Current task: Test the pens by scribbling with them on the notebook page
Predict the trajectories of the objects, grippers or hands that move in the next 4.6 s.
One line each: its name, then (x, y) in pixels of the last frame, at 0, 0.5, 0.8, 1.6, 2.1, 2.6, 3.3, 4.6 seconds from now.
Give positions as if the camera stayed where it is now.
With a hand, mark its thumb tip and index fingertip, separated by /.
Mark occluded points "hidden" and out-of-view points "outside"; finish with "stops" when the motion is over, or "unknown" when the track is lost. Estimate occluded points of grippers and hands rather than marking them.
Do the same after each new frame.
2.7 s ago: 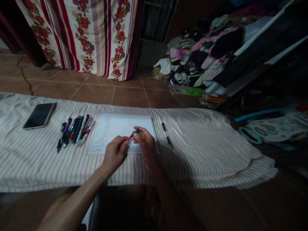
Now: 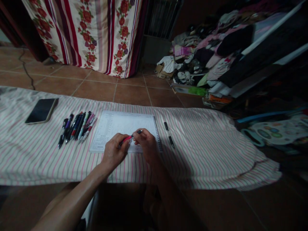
left hand: (129, 140)/(131, 139) (130, 140)/(131, 134) (131, 141)/(135, 135) (129, 139)/(132, 133) (130, 140)/(135, 133) (130, 139)/(133, 133) (131, 139)/(134, 132) (131, 139)/(132, 137)

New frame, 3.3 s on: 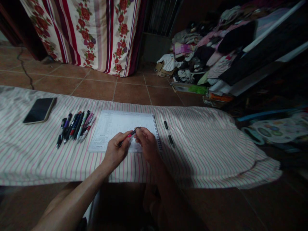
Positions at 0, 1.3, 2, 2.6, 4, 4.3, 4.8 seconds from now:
left hand: (130, 139)/(133, 132) (130, 139)/(131, 136) (131, 140)/(133, 134) (130, 139)/(132, 133) (131, 139)/(131, 134) (131, 139)/(131, 136) (130, 140)/(130, 139)
right hand: (136, 129)/(134, 130) (135, 131)/(133, 131) (133, 130)/(136, 137) (135, 131)/(131, 129) (135, 131)/(134, 129) (135, 131)/(134, 130) (132, 132)/(136, 137)

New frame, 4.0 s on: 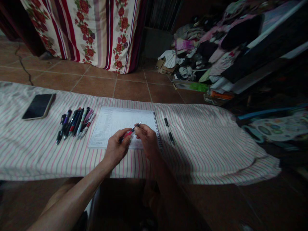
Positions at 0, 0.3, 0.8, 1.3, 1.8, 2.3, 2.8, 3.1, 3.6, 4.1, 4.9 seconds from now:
left hand: (131, 136)/(131, 130) (131, 136)/(132, 133) (130, 136)/(130, 136) (130, 135)/(132, 132) (130, 136)/(130, 135) stops
right hand: (135, 128)/(135, 126) (135, 128)/(135, 127) (132, 128)/(137, 133) (136, 127)/(133, 125) (135, 127)/(134, 130) (136, 128)/(133, 126) stops

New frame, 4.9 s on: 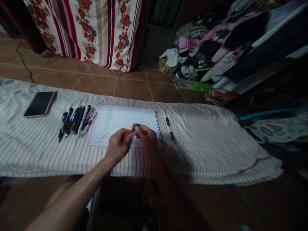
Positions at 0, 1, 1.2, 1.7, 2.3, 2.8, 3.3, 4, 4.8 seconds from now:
red and black pen: (131, 132) (126, 131) (125, 131) (124, 131) (122, 132) (128, 134) stops
left hand: (133, 134)/(132, 135) (129, 131)/(130, 132) (128, 130)/(129, 130) (127, 130)/(126, 128) (126, 130)/(127, 127) (132, 134)/(131, 133) unknown
right hand: (135, 127)/(132, 126) (149, 124)/(148, 121) (150, 125)/(148, 122) (142, 127)/(143, 126) (146, 123)/(143, 121) (145, 122)/(144, 120) (145, 124)/(144, 121) (143, 124)/(141, 122) (140, 126)/(138, 124)

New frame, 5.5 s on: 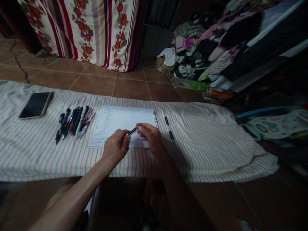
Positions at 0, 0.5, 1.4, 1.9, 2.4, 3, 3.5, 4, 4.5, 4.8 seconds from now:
red and black pen: (127, 135) (126, 134) (124, 134) (124, 129) (126, 126) (118, 128) (118, 128) (119, 128) (116, 128) (115, 127)
left hand: (128, 136)/(130, 134) (127, 136)/(129, 133) (127, 135)/(129, 132) (128, 133)/(130, 127) (130, 134)/(131, 133) (128, 128)/(128, 127) (125, 127)/(127, 126) (125, 128)/(126, 125) (124, 128)/(125, 126) (123, 127)/(123, 125)

